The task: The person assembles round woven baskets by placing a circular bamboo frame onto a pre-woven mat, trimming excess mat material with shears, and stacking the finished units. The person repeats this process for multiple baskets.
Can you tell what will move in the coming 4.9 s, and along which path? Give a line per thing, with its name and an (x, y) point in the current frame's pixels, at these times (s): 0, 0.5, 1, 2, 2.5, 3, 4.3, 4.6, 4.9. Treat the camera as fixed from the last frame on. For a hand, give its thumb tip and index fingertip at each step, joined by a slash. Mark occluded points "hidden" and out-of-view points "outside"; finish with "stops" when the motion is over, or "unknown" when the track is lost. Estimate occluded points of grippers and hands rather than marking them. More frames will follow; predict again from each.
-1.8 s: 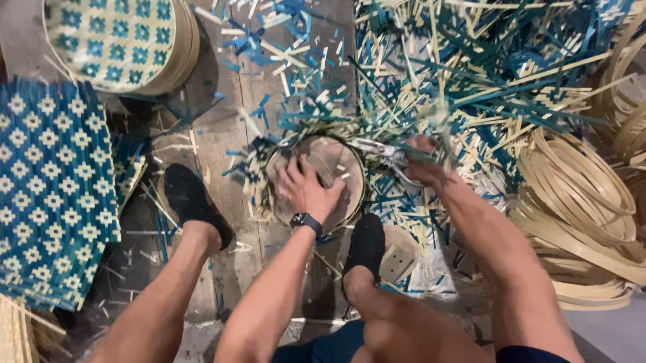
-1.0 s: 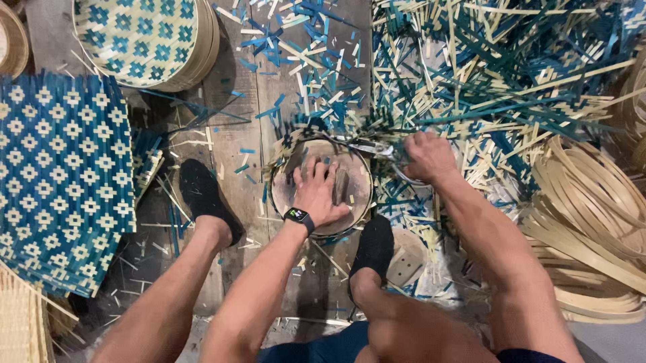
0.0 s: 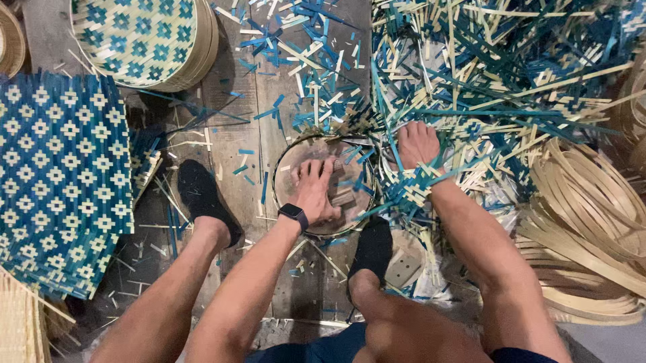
large metal shears: (389, 149) (383, 144) (370, 140) (441, 224) (473, 106) (416, 131) stops
round wooden mold with handles: (325, 186) (324, 186) (324, 186) (333, 188) (332, 189) (328, 188) (322, 162) (338, 159) (383, 185)
round blue and cream woven basket: (325, 186) (323, 187) (323, 187) (345, 185) (351, 187) (335, 183) (317, 168) (304, 169) (278, 167)
bunch of blue and cream mat trimmings: (409, 184) (402, 192) (377, 129) (497, 42) hidden hidden hidden hidden hidden
left hand: (337, 211)/(331, 157) (334, 215)/(337, 159) (346, 209)/(346, 168) (339, 218)/(360, 186) (329, 148)/(324, 127) (345, 141)/(336, 138) (311, 207)/(312, 208) (306, 210)/(290, 187) (241, 154)/(251, 169)
right hand: (396, 152)/(407, 137) (398, 152)/(402, 140) (398, 151)/(403, 139) (439, 235)/(453, 233) (461, 121)/(472, 126) (371, 180)/(374, 183) (365, 183)/(386, 165) (323, 184)/(348, 152) (408, 184)/(383, 170)

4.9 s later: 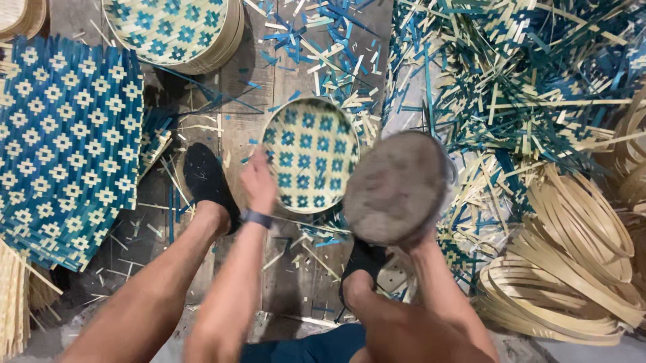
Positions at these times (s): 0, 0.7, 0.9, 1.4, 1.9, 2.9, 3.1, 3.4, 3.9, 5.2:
round wooden mold with handles: (397, 188) (436, 182) (439, 182) (438, 179) (440, 172) (346, 151) (345, 150) (347, 155) (355, 148) hidden
round blue and cream woven basket: (309, 155) (309, 113) (317, 105) outside outside outside outside outside stops
blue and cream woven mat: (66, 151) (66, 151) (66, 151) (66, 151) (66, 151) (66, 151) (66, 151) (75, 145) (5, 54) (387, 159)
left hand: (258, 148)/(264, 164) (335, 175)/(338, 154) (295, 153)/(308, 144) (179, 57)/(186, 39) (193, 74)/(173, 36) (190, 47)/(193, 48) (192, 50)/(183, 29) (139, 140)/(113, 126) (104, 136)/(95, 109) (213, 187)/(196, 158)
right hand: (419, 189)/(394, 176) (418, 193)/(471, 175) (421, 193)/(474, 174) (423, 191)/(475, 173) (436, 183)/(462, 165) (382, 187)/(374, 196) (379, 184)/(373, 194) (381, 189)/(375, 197) (430, 169)/(417, 175) (434, 174)/(437, 159)

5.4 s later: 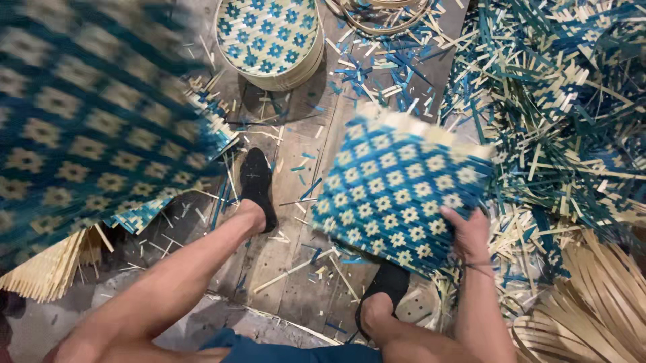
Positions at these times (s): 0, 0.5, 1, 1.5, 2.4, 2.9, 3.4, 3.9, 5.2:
blue and cream woven mat: (402, 190) (376, 182) (375, 177) (386, 169) stops
blue and cream woven mat: (91, 126) (161, 139) stops
thin bamboo hoop: hidden hidden hidden hidden hidden outside outside outside (407, 129)
bunch of bamboo hoops: (585, 313) (585, 313) (585, 313) outside outside outside outside (631, 319) (631, 319)
left hand: (282, 188)/(276, 162) (311, 183)/(294, 169) (319, 181)/(309, 178) (315, 165)/(295, 145) (309, 169)/(296, 155) (305, 166)/(293, 152) (344, 173)/(333, 150) (440, 232)/(442, 202) (327, 114)/(337, 124)
right hand: (443, 209)/(451, 195) (416, 191)/(426, 185) (459, 201)/(486, 198) outside (594, 335)/(612, 337) (621, 340)/(636, 350) outside outside (412, 218)/(423, 193)

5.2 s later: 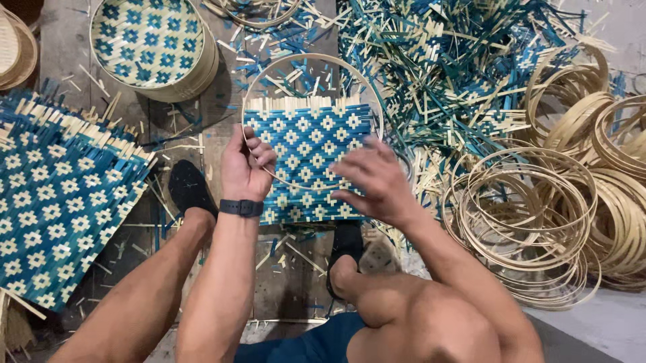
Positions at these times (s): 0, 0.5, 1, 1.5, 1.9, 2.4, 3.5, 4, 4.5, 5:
thin bamboo hoop: (313, 121) (346, 241) (325, 161) (320, 172) (300, 144) (306, 164) (306, 171) (304, 164) (312, 159) (316, 163)
left hand: (235, 126)/(249, 133) (308, 113)/(309, 170) (254, 118)/(264, 125) (252, 122)/(245, 141) (235, 138)/(237, 143) (261, 169)/(255, 167) (261, 179)/(256, 171) (265, 148)/(258, 139) (298, 115)/(298, 110) (303, 116)/(298, 124)
right hand: (336, 195)/(338, 170) (320, 173)/(315, 168) (353, 86)/(346, 88) (365, 114)/(371, 142) (354, 142)/(359, 136) (352, 157)/(354, 152) (353, 162)/(355, 157) (330, 162)/(341, 141) (290, 203)/(289, 173) (324, 120)/(323, 118)

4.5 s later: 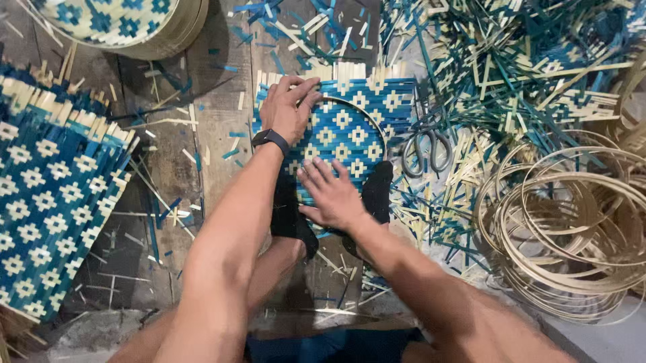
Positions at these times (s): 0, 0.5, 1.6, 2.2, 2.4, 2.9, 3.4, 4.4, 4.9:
large metal shears: (424, 139) (424, 139) (424, 139) (424, 139) (424, 139) (416, 150) (421, 216) (387, 166) (391, 161)
round wooden mold with handles: hidden hidden hidden hidden (333, 171) (315, 171) (321, 172) (315, 176) (316, 177)
blue and cream woven mat: (333, 141) (335, 152) (326, 157) (350, 140) (334, 182) (314, 176) (323, 174) (317, 181) (320, 181)
thin bamboo hoop: (331, 153) (336, 157) (326, 159) (345, 126) (333, 173) (315, 172) (321, 172) (315, 176) (316, 177)
left hand: (316, 93)/(316, 83) (322, 90)/(315, 99) (282, 107)/(281, 124) (322, 158)/(290, 139) (308, 210)/(329, 199) (346, 168)/(282, 156) (342, 202)/(327, 143) (335, 213)/(341, 158) (356, 194)/(308, 148)
right hand: (301, 206)/(300, 169) (350, 102)/(349, 99) (368, 109)/(365, 120) (561, 160)/(559, 167) (453, 176)/(456, 175) (408, 180)/(432, 162) (413, 229)/(423, 225) (399, 173)/(408, 167) (397, 171)/(417, 151)

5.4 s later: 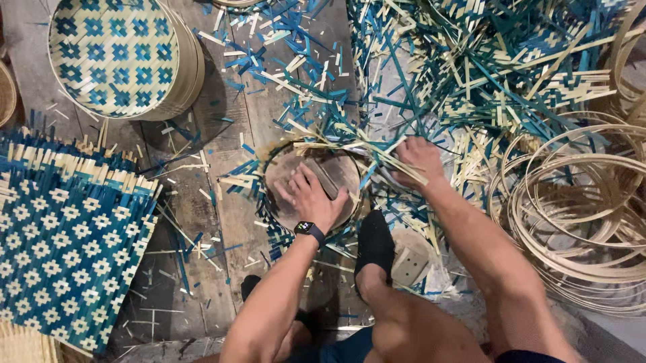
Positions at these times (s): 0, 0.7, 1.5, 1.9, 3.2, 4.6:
large metal shears: (382, 164) (375, 152) (364, 155) (366, 161) (377, 157) (473, 192)
round wooden mold with handles: (312, 188) (309, 187) (304, 191) (301, 195) (302, 194) (300, 188)
thin bamboo hoop: (312, 188) (309, 187) (304, 191) (301, 195) (302, 194) (300, 188)
left hand: (347, 192)/(304, 164) (333, 216)/(320, 169) (324, 214)/(313, 162) (318, 219)/(321, 170) (332, 212)/(304, 170) (319, 181)/(285, 163)
right hand: (390, 166)/(399, 143) (381, 161)/(390, 139) (376, 158)/(382, 146) (379, 156)/(381, 144) (392, 145)/(399, 144) (456, 192)/(470, 203)

